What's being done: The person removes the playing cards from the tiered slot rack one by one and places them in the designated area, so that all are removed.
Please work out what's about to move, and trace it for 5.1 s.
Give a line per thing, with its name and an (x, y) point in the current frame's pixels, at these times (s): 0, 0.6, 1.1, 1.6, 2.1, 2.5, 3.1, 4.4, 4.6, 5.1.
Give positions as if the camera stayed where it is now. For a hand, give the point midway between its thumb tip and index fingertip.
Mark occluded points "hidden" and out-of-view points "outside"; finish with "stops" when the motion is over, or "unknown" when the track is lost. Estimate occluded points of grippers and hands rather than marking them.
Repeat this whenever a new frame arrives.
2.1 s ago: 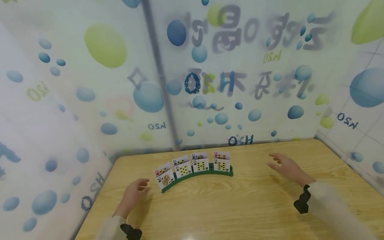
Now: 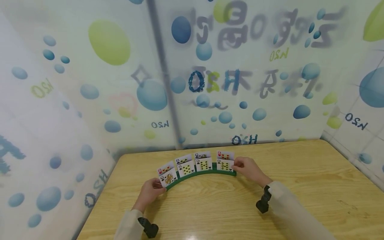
ten of clubs playing card: (225, 165) (232, 165) (250, 163) (254, 160) (255, 159) (255, 161) (254, 161) (258, 161) stops
right hand: (230, 168) (237, 166) (254, 163) (257, 158) (258, 157) (258, 159) (258, 158) (230, 164) stops

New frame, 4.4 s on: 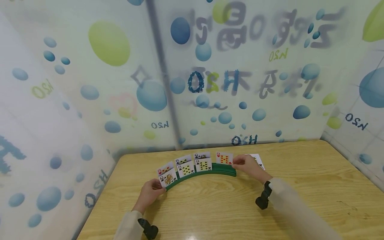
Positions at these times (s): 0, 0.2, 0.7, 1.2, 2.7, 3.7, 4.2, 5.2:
ten of hearts playing card: (224, 159) (224, 159) (224, 158) (227, 157) (270, 153) (272, 161) stops
right hand: (229, 164) (229, 164) (228, 164) (232, 161) (275, 158) (279, 165) (279, 166) (246, 158)

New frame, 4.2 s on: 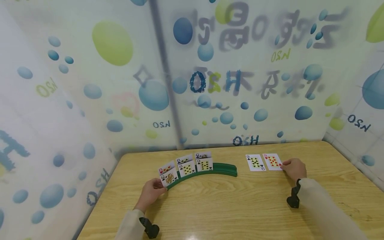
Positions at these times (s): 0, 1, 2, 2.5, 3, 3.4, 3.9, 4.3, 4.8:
ten of spades playing card: (205, 165) (205, 165) (205, 165) (205, 165) (205, 165) (206, 166) (209, 166) (215, 164) (238, 156)
right hand: (280, 166) (247, 158) (212, 162) (209, 165) (209, 166) (210, 166) (212, 166) (220, 165) (243, 158)

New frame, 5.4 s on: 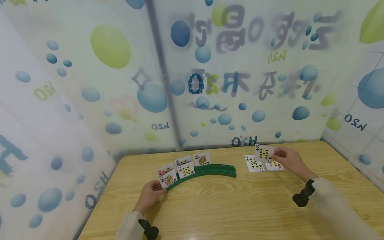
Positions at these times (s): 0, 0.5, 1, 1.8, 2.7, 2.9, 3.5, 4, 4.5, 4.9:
ten of spades playing card: (264, 153) (279, 153) (293, 156) (292, 161) stops
right hand: (269, 156) (284, 154) (298, 154) (298, 161) (297, 160) (297, 160) (297, 158) (271, 147) (236, 152) (218, 159)

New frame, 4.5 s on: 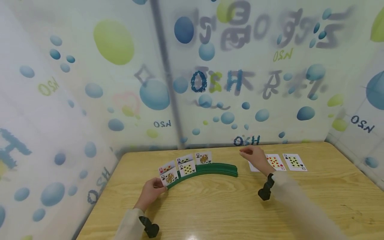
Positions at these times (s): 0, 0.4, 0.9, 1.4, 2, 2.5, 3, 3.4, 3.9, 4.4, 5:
queen of clubs playing card: (203, 158) (203, 158) (203, 158) (205, 159) (205, 159) (207, 156) (218, 151) (235, 144) (254, 144) (275, 147) (294, 146)
right hand: (238, 152) (220, 158) (210, 163) (207, 164) (208, 164) (211, 161) (221, 158) (239, 151) (261, 149) (283, 149) (303, 151)

